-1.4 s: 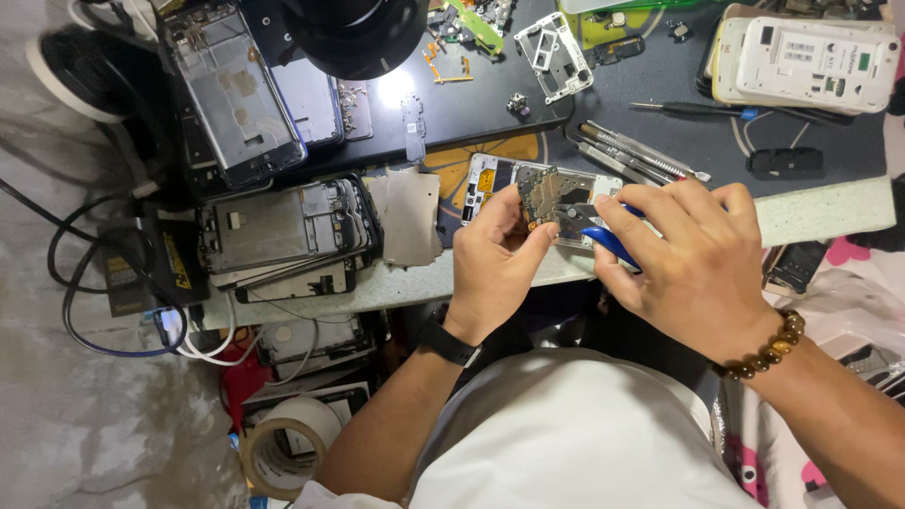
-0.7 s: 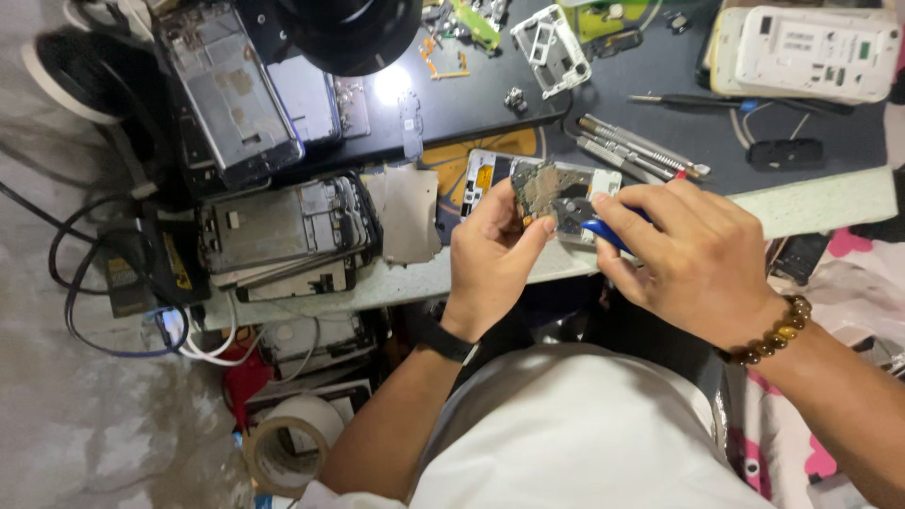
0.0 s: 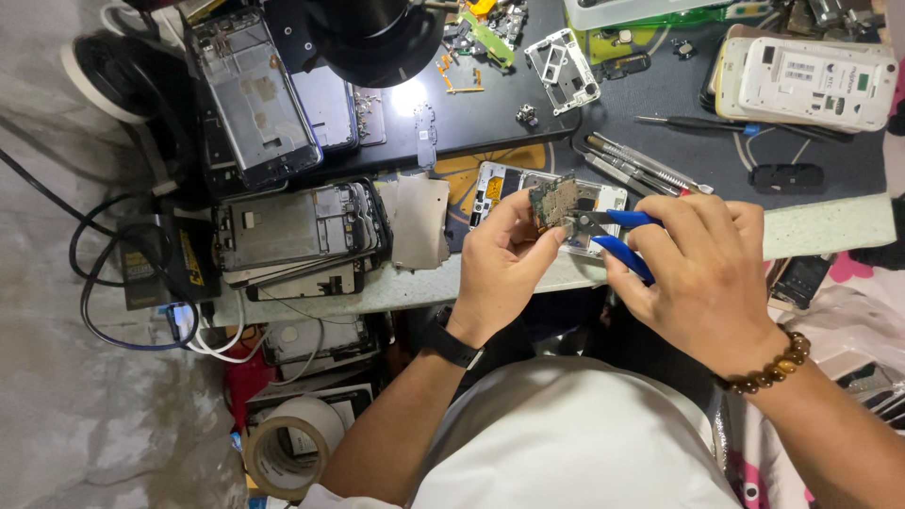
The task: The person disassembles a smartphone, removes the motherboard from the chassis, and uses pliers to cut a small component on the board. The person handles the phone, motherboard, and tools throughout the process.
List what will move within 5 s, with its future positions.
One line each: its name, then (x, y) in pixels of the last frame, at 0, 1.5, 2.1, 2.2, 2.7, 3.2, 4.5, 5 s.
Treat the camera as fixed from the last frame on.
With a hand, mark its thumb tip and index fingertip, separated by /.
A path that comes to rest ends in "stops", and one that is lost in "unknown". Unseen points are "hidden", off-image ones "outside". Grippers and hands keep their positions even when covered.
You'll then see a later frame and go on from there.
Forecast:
left hand: (559, 231)/(555, 196) (540, 220)/(530, 175) (545, 219)/(528, 190) (545, 218)/(527, 190) (549, 221)/(530, 192) (552, 223)/(535, 194) (553, 226)/(536, 202) (550, 224)/(534, 201)
right hand: (611, 259)/(633, 244) (592, 269)/(620, 261) (602, 270)/(628, 256) (601, 268)/(627, 255) (598, 262)/(627, 221) (603, 263)/(627, 218) (603, 259)/(621, 217) (604, 259)/(614, 212)

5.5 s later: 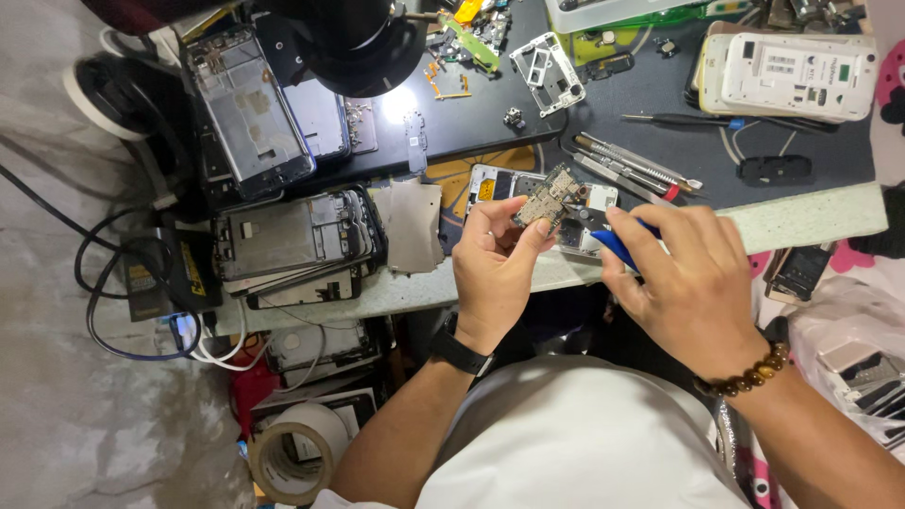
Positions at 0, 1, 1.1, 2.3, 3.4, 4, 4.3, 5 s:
phone motherboard: (549, 199) (553, 200) (553, 200) (550, 200) (563, 214) (555, 208) stops
blue-handled cutting pliers: (602, 230) (592, 230) (592, 230) (596, 238) (608, 237) (586, 249) (589, 246) (603, 245)
left hand: (542, 223)/(525, 203) (547, 229)/(528, 206) (547, 228)/(528, 206) (539, 223)/(525, 198) (552, 221)/(545, 196) (534, 211)/(561, 208) (532, 205)/(558, 208) (550, 214)/(564, 233)
right hand: (610, 257)/(613, 214) (596, 262)/(616, 225) (596, 261)/(614, 214) (600, 257)/(602, 218) (621, 268)/(632, 239) (595, 271)/(601, 235) (600, 264)/(593, 235) (635, 245)/(610, 250)

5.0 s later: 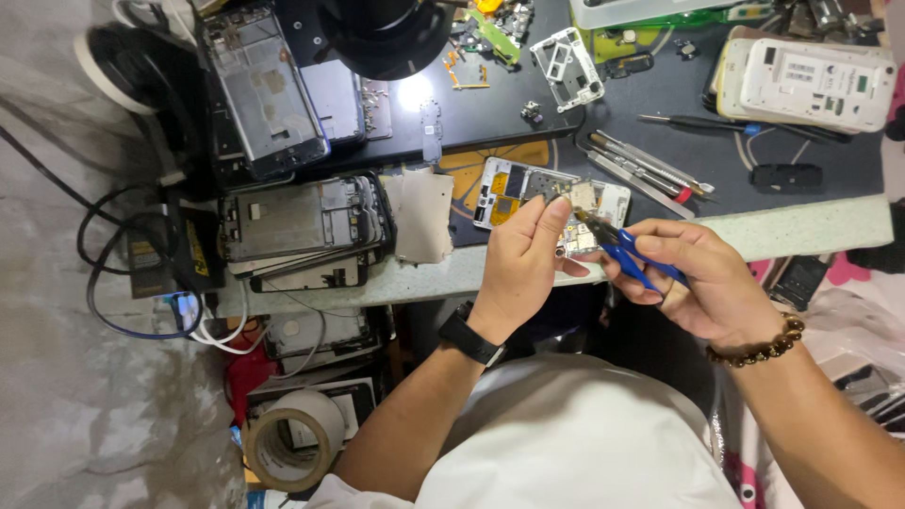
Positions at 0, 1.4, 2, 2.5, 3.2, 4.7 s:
blue-handled cutting pliers: (614, 242) (612, 243) (610, 237) (599, 247) (631, 225) (624, 230)
white phone chassis with orange patches: (550, 208) (550, 208) (550, 208) (550, 208) (556, 205) (571, 215)
left hand: (562, 208)/(575, 228) (567, 225)/(578, 213) (571, 227)/(579, 223) (569, 223)/(564, 195) (572, 216)/(566, 187) (575, 212)/(570, 183)
right hand: (647, 243)/(620, 247) (623, 277)/(639, 258) (613, 271)/(632, 246) (597, 264)/(614, 224) (635, 246)/(623, 212) (623, 257)/(648, 208)

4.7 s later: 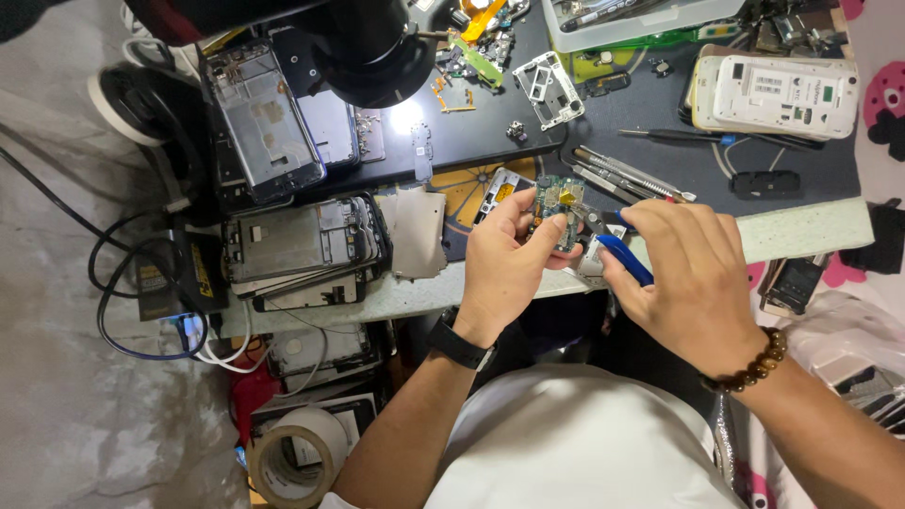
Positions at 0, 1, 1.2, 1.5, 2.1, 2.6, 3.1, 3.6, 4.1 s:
phone motherboard: (559, 205) (565, 200) (565, 198) (558, 200) (569, 199) (581, 212) (586, 206) stops
blue-handled cutting pliers: (607, 233) (609, 226) (611, 227) (601, 234) (624, 226) (636, 231) (642, 226) (637, 229) (626, 233)
left hand: (560, 218)/(556, 190) (573, 217)/(556, 185) (572, 216)/(559, 188) (562, 211)/(555, 184) (561, 213)/(555, 182) (578, 231)/(579, 200) (585, 222)/(582, 195) (577, 212)/(568, 186) (583, 212)/(575, 186)
right hand: (608, 259)/(628, 211) (612, 250)/(632, 208) (613, 247)/(631, 208) (606, 247)/(621, 210) (628, 246)/(624, 210) (657, 243)/(633, 224) (654, 241)/(638, 216) (634, 255)/(659, 236) (618, 243)/(644, 208)

